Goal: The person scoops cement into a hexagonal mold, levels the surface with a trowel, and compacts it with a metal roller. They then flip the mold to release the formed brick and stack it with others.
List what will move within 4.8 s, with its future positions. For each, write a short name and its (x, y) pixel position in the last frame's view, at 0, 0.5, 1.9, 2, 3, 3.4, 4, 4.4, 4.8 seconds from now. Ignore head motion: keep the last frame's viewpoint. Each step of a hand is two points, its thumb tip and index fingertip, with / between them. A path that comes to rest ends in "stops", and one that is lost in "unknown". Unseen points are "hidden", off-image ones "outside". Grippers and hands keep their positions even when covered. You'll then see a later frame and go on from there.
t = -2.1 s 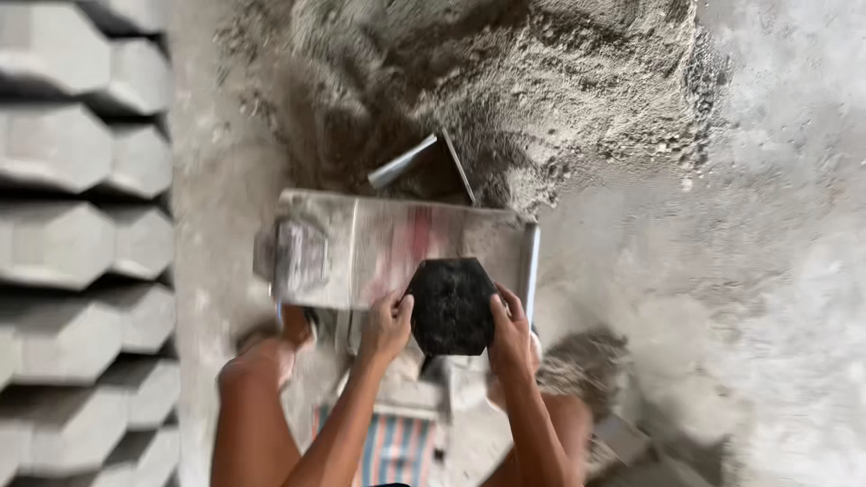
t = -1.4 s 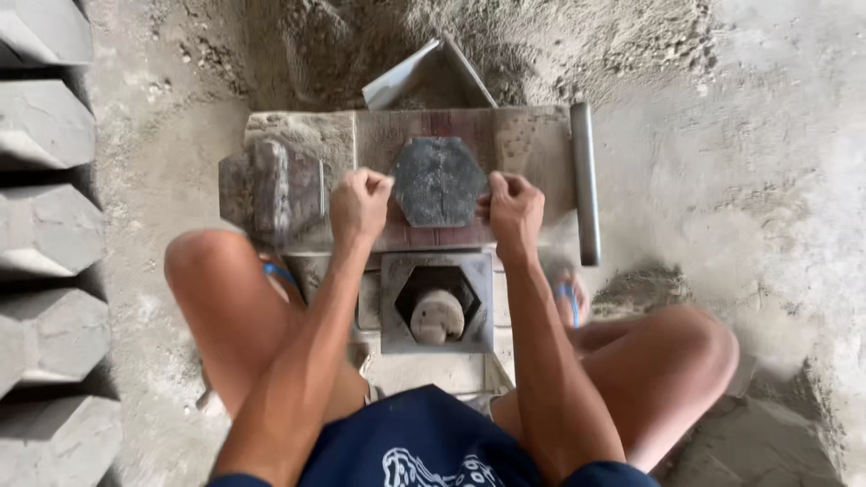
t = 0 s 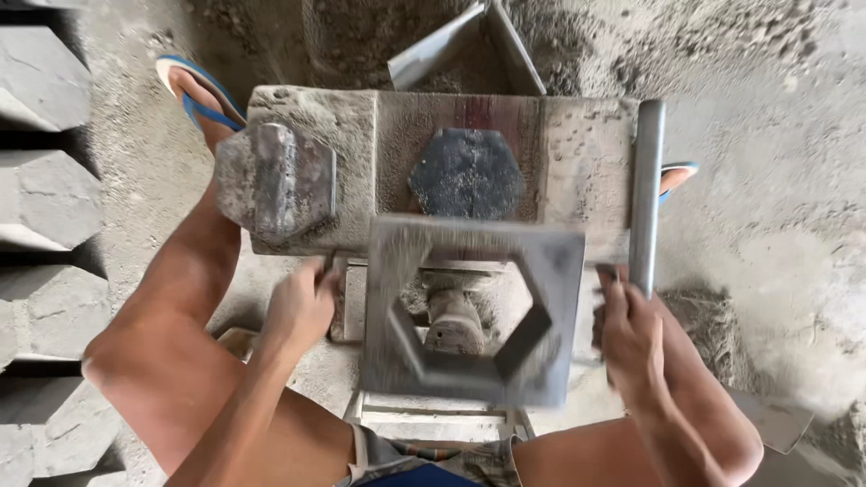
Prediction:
square metal mold with hexagonal opening: (472, 311) (473, 149) (463, 175) stops
metal scraper plate: (436, 46) (436, 46) outside outside outside outside (426, 43) (453, 33) (429, 80)
metal scraper plate: (516, 47) (516, 47) outside outside outside (586, 6) (462, 85) (491, 37) (486, 102)
left hand: (336, 271)/(333, 283) (352, 126)/(339, 106) outside outside outside (409, 28)/(405, 4) (400, 97)/(399, 76) (428, 90)/(434, 79) (402, 145)/(401, 124)
right hand: (615, 285)/(591, 300) (592, 123)/(574, 140) outside outside outside (566, 38)/(553, 41) (502, 85)/(466, 79) (500, 76)/(486, 52) (545, 121)/(497, 87)

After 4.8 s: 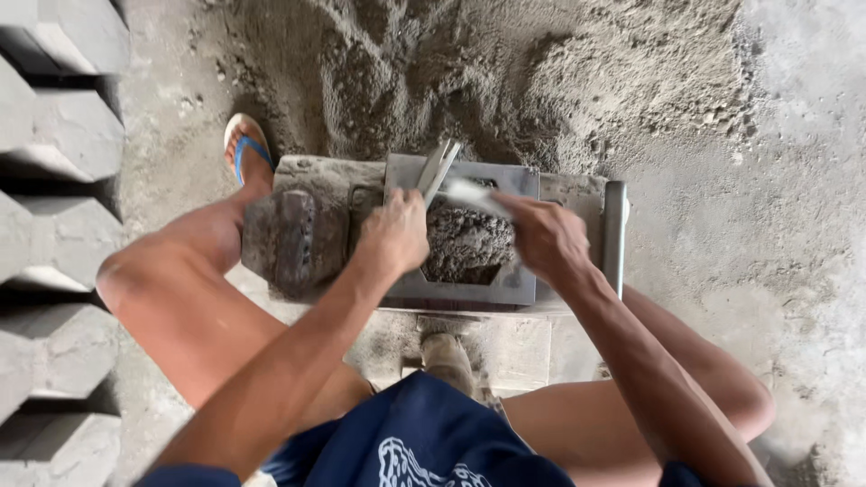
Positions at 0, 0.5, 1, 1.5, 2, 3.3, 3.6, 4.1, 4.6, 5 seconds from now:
metal scraper plate: (436, 176) (456, 157) (420, 124) (447, 96) (432, 117) stops
metal scraper plate: (480, 199) (494, 317) (496, 148) (503, 96) (489, 110) (509, 126) stops
wooden hexagonal tamper: hidden hidden hidden hidden hidden (42, 294) (414, 203) (490, 213) (477, 238) (454, 231)
steel rod: (614, 253) (614, 253) (614, 253) (614, 253) (614, 253) (614, 253) (614, 253) (619, 259) (697, 235) (525, 242)
left hand: (414, 230)/(412, 211) (425, 182)/(441, 162) (392, 146)/(409, 117) (420, 94)/(442, 78) (416, 95)/(394, 106) (90, 257)/(73, 234) (470, 213)/(446, 153) (530, 242)/(515, 196) (510, 262)/(509, 197) (436, 241)/(432, 201)
right hand: (525, 221)/(489, 193) (524, 305)/(494, 311) (521, 138)/(523, 151) (522, 87)/(523, 90) (492, 99)/(502, 107) (250, 191)/(251, 214) (602, 193)/(618, 180) (608, 236)/(630, 222) (737, 169)/(746, 120) (514, 218)/(502, 246)

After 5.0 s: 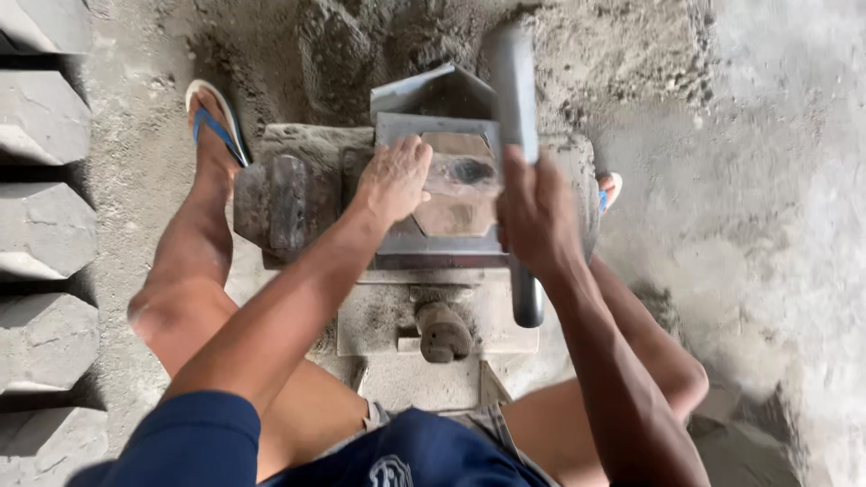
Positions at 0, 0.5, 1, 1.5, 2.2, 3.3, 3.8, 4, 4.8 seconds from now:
wooden hexagonal tamper: (447, 183) (450, 193) (445, 193) (439, 193) (448, 187) (252, 340) stops
steel rod: (518, 176) (539, 179) (480, 247) (540, 244) (533, 216) (540, 210) stops
left hand: (428, 198)/(423, 159) (425, 201)/(423, 164) (429, 195)/(425, 160) (469, 202)/(465, 155) (482, 204)/(468, 162) (121, 272)/(80, 265) (423, 151)/(392, 110) (464, 135)/(460, 90) (780, 323)/(782, 324)
right hand: (510, 143)/(498, 178) (534, 174)/(511, 199) (478, 198)/(469, 242) (573, 227)/(541, 257) (560, 189)/(551, 181) (110, 281)/(90, 255) (464, 136)/(496, 98) (491, 164)/(504, 134) (714, 387)/(721, 391)

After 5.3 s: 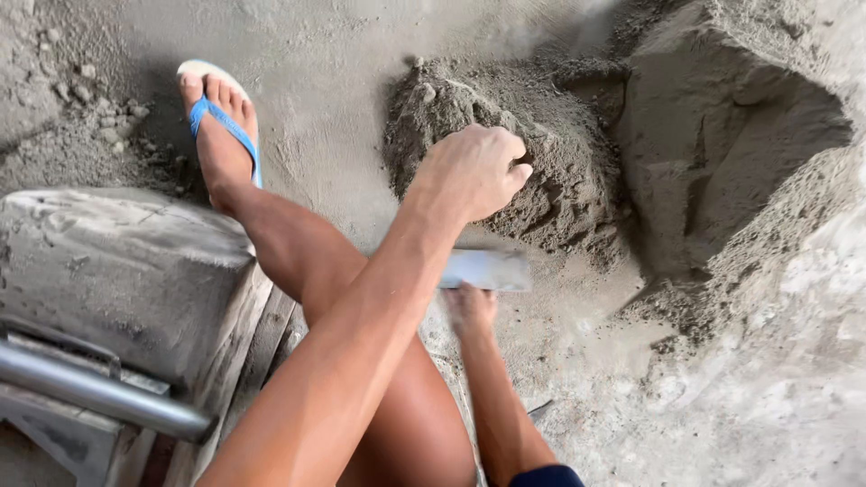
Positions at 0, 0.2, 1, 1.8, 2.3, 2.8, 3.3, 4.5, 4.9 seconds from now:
rectangular steel trowel: (476, 271) (489, 232) (331, 146) outside outside outside outside outside outside
left hand: (522, 168)/(508, 184) (508, 151)/(490, 172) outside outside outside outside outside outside outside
right hand: (460, 276)/(483, 278) (473, 219)/(476, 220) (347, 193)/(362, 180) outside outside outside outside outside outside

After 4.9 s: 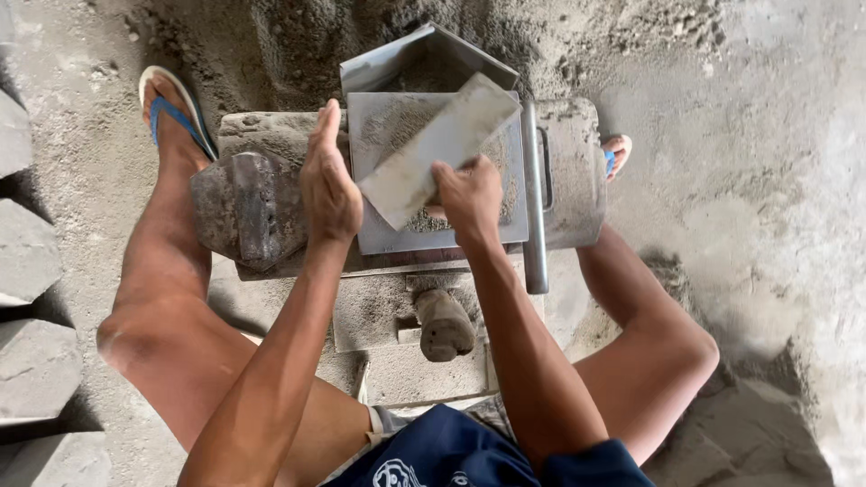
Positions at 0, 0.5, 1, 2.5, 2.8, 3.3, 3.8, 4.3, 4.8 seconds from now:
dark metal hexagonal press with handle: (252, 210) (252, 210) (252, 210) hidden hidden (335, 226) (350, 220) (506, 200) (502, 192)
steel rod: (533, 196) (533, 196) (533, 196) (533, 196) (533, 196) (533, 196) (533, 196) (592, 221) (613, 233)
rectangular steel trowel: (438, 152) (505, 231) (435, 171) hidden hidden hidden hidden hidden hidden
left hand: (329, 153)/(335, 108) (383, 148)/(378, 111) (414, 148)/(399, 107) (555, 193)/(554, 185) (638, 174)/(635, 151) (361, 201)/(320, 211) (387, 207)/(347, 194) (555, 215)/(538, 186) (559, 212)/(537, 172)
right hand: (435, 165)/(454, 168) (502, 236)/(514, 235) (445, 186)/(456, 183) (565, 194)/(560, 200) (650, 204)/(658, 163) (436, 215)/(423, 195) (614, 228)/(616, 226) (608, 225)/(597, 227) (623, 232)/(623, 212)

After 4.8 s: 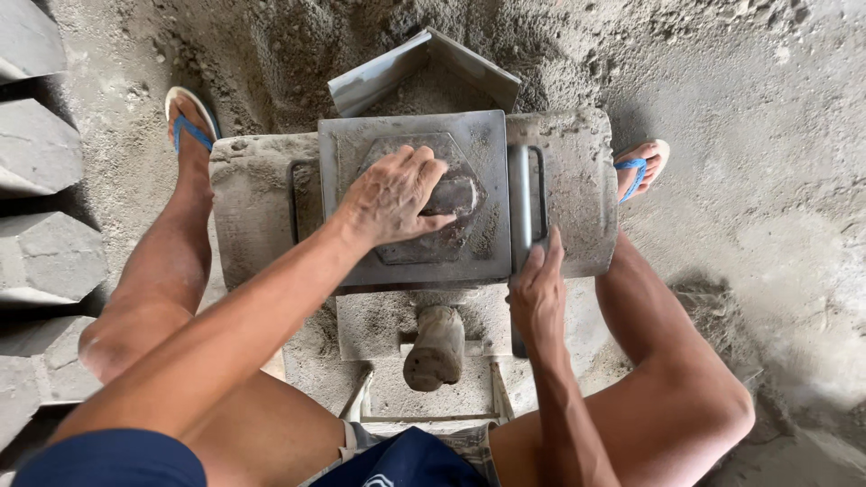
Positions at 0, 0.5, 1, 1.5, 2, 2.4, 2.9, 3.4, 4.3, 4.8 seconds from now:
dark metal hexagonal press with handle: (417, 196) (404, 214) (397, 211) (409, 211) (409, 209) (407, 201) (415, 207) (411, 204) stops
steel rod: (521, 250) (493, 156) (300, 262) (407, 284) (423, 283) (363, 290) (384, 289) (396, 277) (432, 291) (627, 191)
left hand: (456, 224)/(433, 176) (419, 253)/(393, 166) (392, 284)/(343, 178) (399, 283)/(351, 178) (402, 282)/(354, 175) (396, 284)/(346, 179) (397, 282)/(348, 177) (397, 278)/(351, 174) (403, 265)/(362, 164) (588, 171)/(618, 149)
right hand: (542, 249)/(553, 224) (444, 233)/(485, 204) (377, 243)/(394, 201) (405, 225)/(413, 264) (417, 206)/(419, 246) (373, 232)/(383, 279) (400, 235)/(405, 263) (399, 225)/(406, 260) (452, 238)/(436, 274) (599, 204)/(625, 214)

